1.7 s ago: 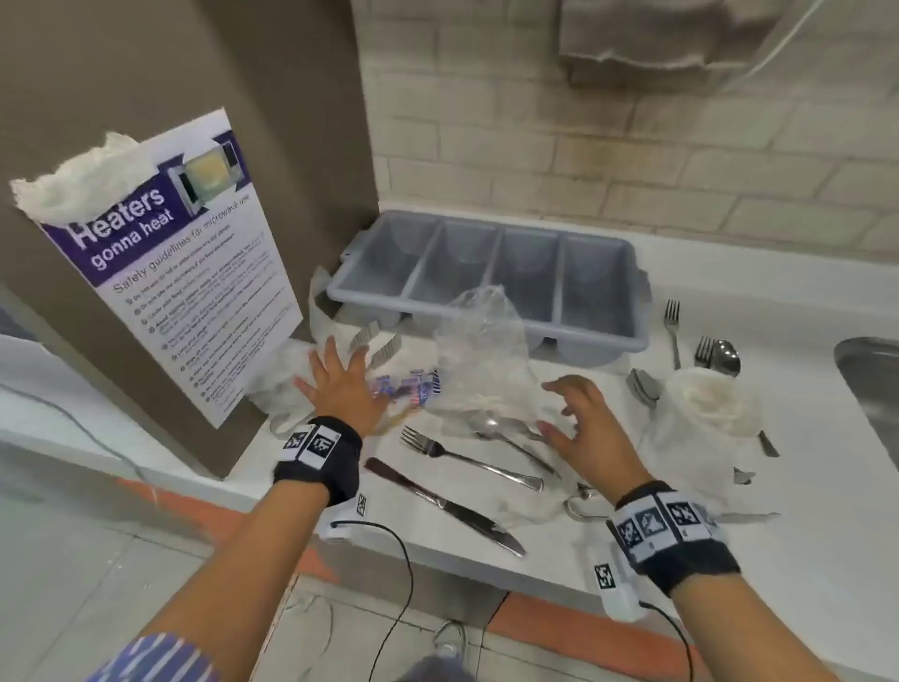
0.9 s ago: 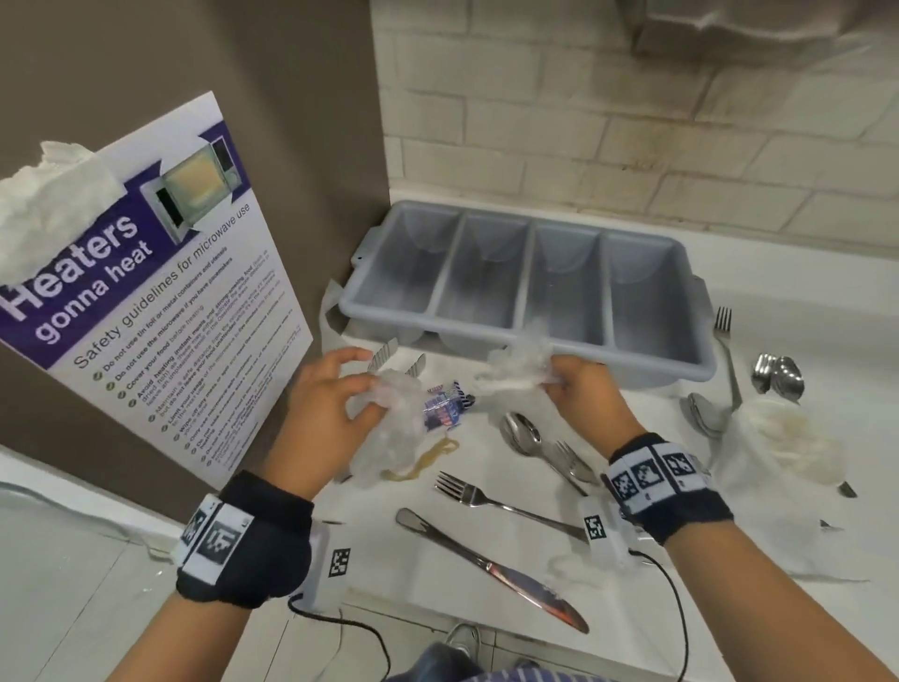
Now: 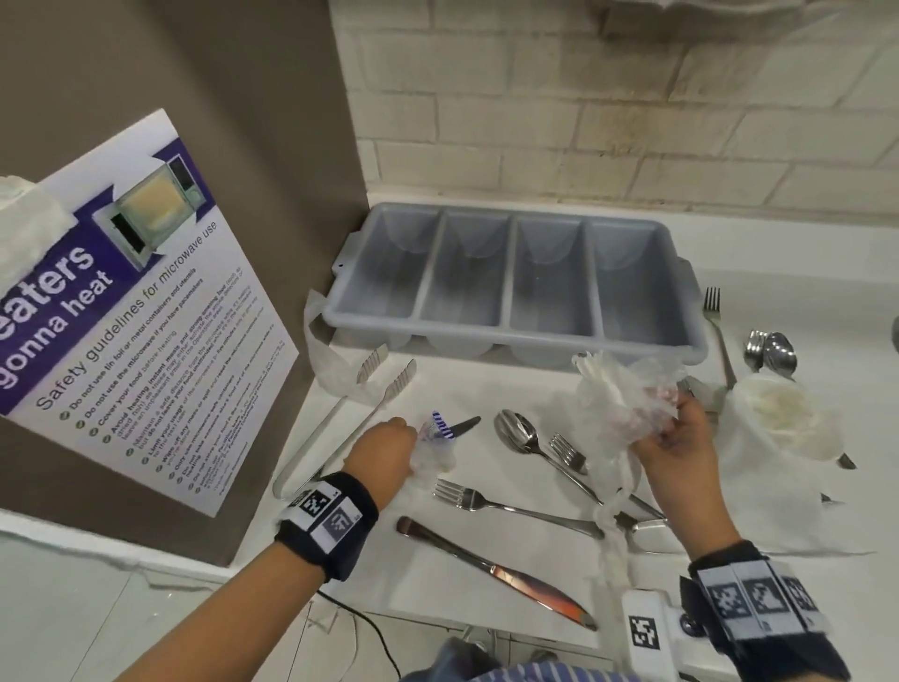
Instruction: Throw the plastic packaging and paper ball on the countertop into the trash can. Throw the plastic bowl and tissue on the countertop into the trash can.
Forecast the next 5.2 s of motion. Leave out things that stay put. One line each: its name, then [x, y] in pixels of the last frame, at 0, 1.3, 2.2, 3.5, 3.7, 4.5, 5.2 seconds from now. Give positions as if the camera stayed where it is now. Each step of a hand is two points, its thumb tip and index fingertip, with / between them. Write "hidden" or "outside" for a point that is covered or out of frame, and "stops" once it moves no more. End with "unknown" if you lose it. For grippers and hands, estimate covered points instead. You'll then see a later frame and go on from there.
clear plastic bag: [621, 404] outside outside hidden hidden hidden hidden
crumpled translucent plastic wrap: [430, 456] outside outside hidden hidden hidden hidden
blue printed wrapper: [440, 426] outside hidden hidden hidden hidden hidden
white plastic bowl with tissue: [781, 426] [781, 426] [781, 426] [781, 426] [781, 426] [756, 416] [678, 446]
left hand: [406, 452]/[408, 444] outside outside unknown
right hand: [617, 426]/[639, 392] outside outside unknown

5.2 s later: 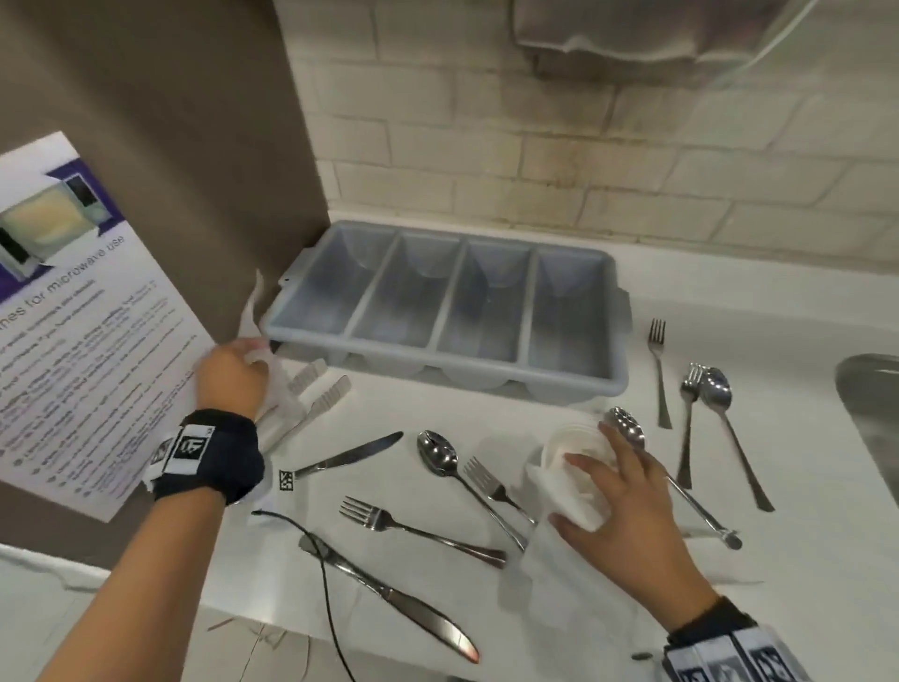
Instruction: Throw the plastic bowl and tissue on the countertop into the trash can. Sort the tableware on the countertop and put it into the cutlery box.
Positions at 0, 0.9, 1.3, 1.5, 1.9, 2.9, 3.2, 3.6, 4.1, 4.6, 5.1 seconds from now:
long translucent plastic packaging: [267, 359] outside outside outside outside hidden hidden hidden hidden hidden hidden
white plastic bowl with tissue: [576, 478] outside outside outside outside outside hidden hidden hidden hidden hidden
steel tongs: [702, 555] [702, 555] [702, 555] [702, 555] [702, 555] [702, 555] [702, 555] [702, 555] [636, 580] [715, 439] [564, 316]
steel fork: [506, 496] [506, 496] [506, 496] [506, 496] [506, 496] [506, 496] [506, 496] [506, 496] [534, 522] [525, 522] [449, 433]
left hand: [253, 363]/[264, 348] outside outside outside unknown
right hand: [552, 523]/[564, 470] outside outside outside unknown

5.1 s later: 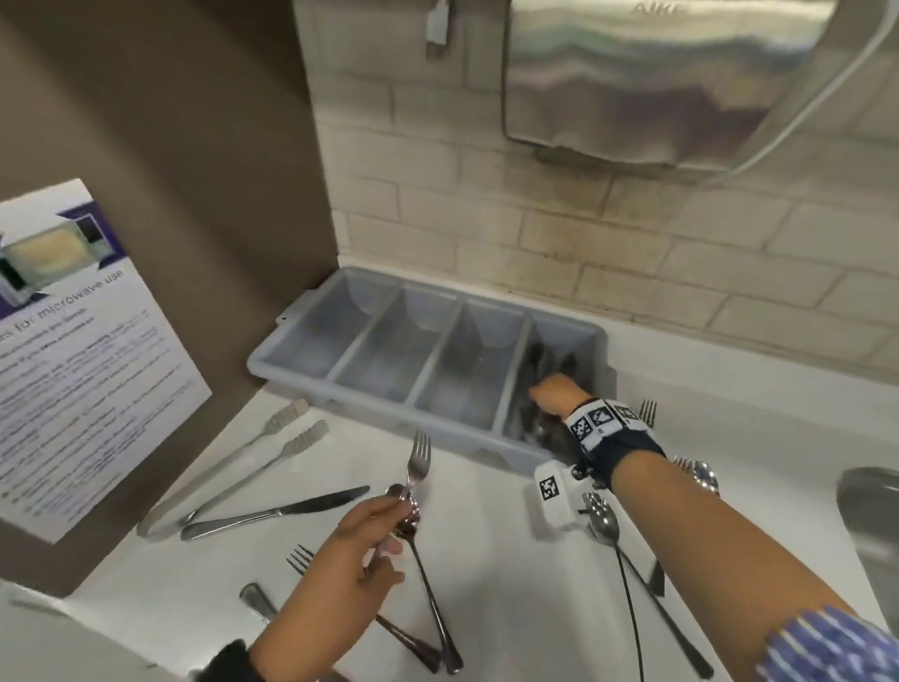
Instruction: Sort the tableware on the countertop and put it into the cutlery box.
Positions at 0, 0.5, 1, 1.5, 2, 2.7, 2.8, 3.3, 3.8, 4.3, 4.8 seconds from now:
steel fork: [403, 499] [476, 356] [481, 377] [474, 376] stops
steel fork: [646, 416] [646, 416] [646, 416] [646, 416] [646, 416] [646, 416] [646, 416] [647, 449] [617, 443] [628, 475] [566, 408]
steel spoon: [639, 577] [639, 577] [616, 560] [475, 452] [440, 407] [403, 359] [403, 359] [403, 359] hidden hidden hidden
steel spoon: [424, 579] [424, 579] [424, 579] [424, 579] [413, 556] [383, 322] [397, 314] [412, 354] stops
steel table knife: [264, 605] [264, 605] [264, 605] [264, 605] [264, 605] [264, 605] [264, 605] [264, 605] [264, 605] outside [286, 564]
left hand: [390, 554]/[435, 512] [446, 384]/[470, 363] [465, 391]/[491, 374] [423, 602]/[434, 570] [415, 579]/[410, 552] [378, 331]/[384, 347] [390, 318]/[390, 329] [391, 331]/[399, 329] [318, 545]/[292, 573] [288, 665]/[306, 655] [302, 570]/[295, 580]
right hand: [534, 393]/[541, 398] [609, 480]/[619, 454] [638, 610]/[630, 601] [513, 476]/[498, 472] [383, 373]/[391, 386] [538, 449]/[521, 428] [566, 495]/[558, 473] [638, 504]/[639, 494] [620, 488]/[637, 466] [633, 519]/[633, 506] [564, 445]/[558, 428]

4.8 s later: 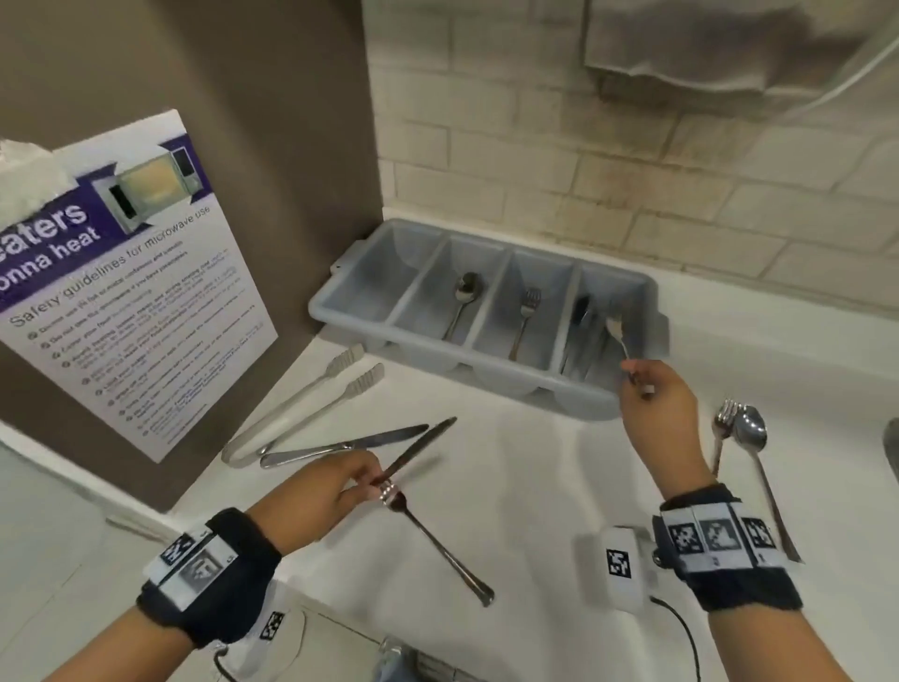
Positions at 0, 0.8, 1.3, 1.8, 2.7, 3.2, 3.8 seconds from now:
steel fork: [625, 349] [505, 304] [510, 315] [510, 315] hidden hidden hidden
steel fork: [435, 543] [435, 543] [435, 543] [425, 503] [513, 315] [517, 321] [517, 321]
steel table knife: [386, 471] [364, 265] [383, 270] [386, 286] stops
steel table knife: [344, 446] [344, 446] [344, 446] [344, 446] [348, 411] [389, 259] [394, 284]
left hand: [384, 487]/[382, 493] [355, 287]/[370, 266] [364, 284]/[367, 289] [345, 303]/[374, 295] [322, 424]/[331, 428] [378, 284]/[390, 283] [375, 283]/[393, 269]
right hand: [630, 379]/[621, 364] [497, 338]/[495, 322] [418, 545]/[437, 522] [442, 517]/[439, 520] [506, 332]/[506, 324] [547, 443]/[538, 444] [716, 468]/[720, 461]

